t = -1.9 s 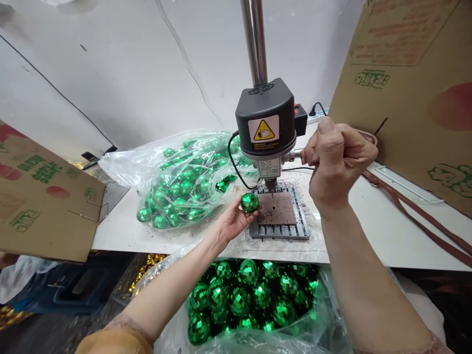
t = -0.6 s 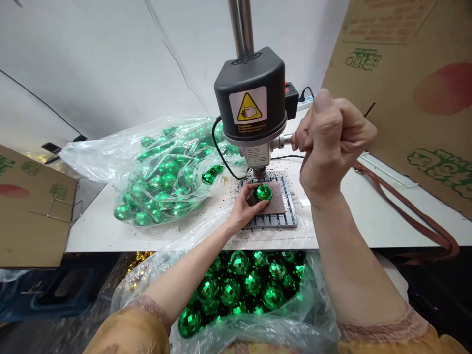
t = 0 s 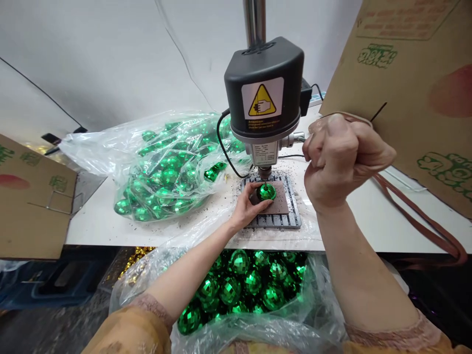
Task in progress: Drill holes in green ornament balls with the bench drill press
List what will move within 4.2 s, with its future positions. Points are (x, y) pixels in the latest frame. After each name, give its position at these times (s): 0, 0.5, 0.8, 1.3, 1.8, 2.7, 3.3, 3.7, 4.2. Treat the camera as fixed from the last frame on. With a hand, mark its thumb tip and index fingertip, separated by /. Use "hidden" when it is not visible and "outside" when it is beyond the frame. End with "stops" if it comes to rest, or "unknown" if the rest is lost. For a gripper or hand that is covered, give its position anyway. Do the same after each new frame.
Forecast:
green faceted ornament ball: hidden hidden hidden hidden hidden (224, 167) (254, 190) (260, 189) (267, 193)
left hand: (273, 200)/(264, 186) (272, 200)/(264, 185) (273, 200)/(264, 186) (272, 198)/(262, 186) (271, 297)/(274, 271) (227, 175)/(231, 166) (257, 192)/(251, 181) (266, 195)/(260, 179) (275, 200)/(267, 182)
right hand: (334, 117)/(333, 166) (326, 141)/(335, 176) (323, 151)/(337, 180) (335, 96)/(330, 145) (342, 66)/(334, 124) (345, 67)/(340, 123) (347, 64)/(335, 127) (351, 62)/(336, 127) (343, 63)/(339, 128)

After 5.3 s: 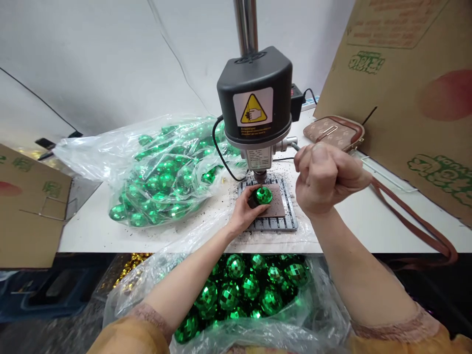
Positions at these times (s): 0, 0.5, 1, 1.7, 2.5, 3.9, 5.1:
green faceted ornament ball: (263, 196) (263, 196) (253, 210) hidden hidden hidden hidden
drill press lever with red knob: (298, 148) (298, 151) (304, 138) (305, 142) (300, 139) (307, 136) (301, 148)
left hand: (271, 204)/(261, 187) (270, 204)/(261, 187) (264, 219)/(254, 204) (276, 295)/(282, 269) unknown
right hand: (315, 150)/(323, 181) (307, 166)/(319, 189) (325, 59)/(322, 125) (335, 86)/(327, 130) (326, 71)/(319, 135) (336, 66)/(325, 130) (324, 136)/(321, 173)

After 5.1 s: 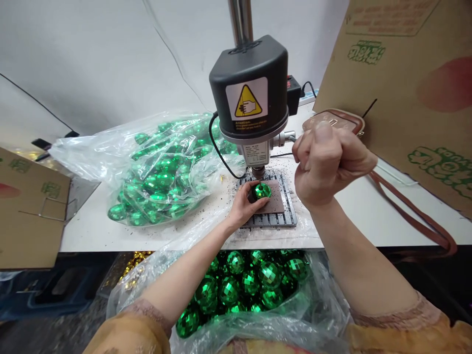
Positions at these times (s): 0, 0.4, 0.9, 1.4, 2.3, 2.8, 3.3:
green faceted ornament ball: (262, 192) (262, 192) (261, 192) (252, 256) hidden hidden hidden
drill press lever with red knob: (298, 142) (296, 144) (297, 144) (300, 127) (302, 131) (302, 117) hidden
left hand: (268, 198)/(260, 183) (268, 198)/(260, 183) (269, 198)/(260, 183) (264, 267)/(257, 243) (275, 341)/(268, 307) outside/(266, 350) (157, 281)/(144, 254)
right hand: (321, 128)/(319, 168) (310, 150)/(322, 179) (311, 143)/(313, 177) (319, 46)/(327, 105) (331, 42)/(330, 95) (337, 25)/(326, 63) unknown

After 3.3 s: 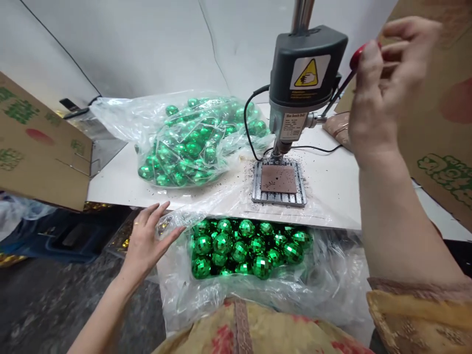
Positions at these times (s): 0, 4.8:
left hand: (182, 225)/(173, 203) (161, 248)/(166, 243)

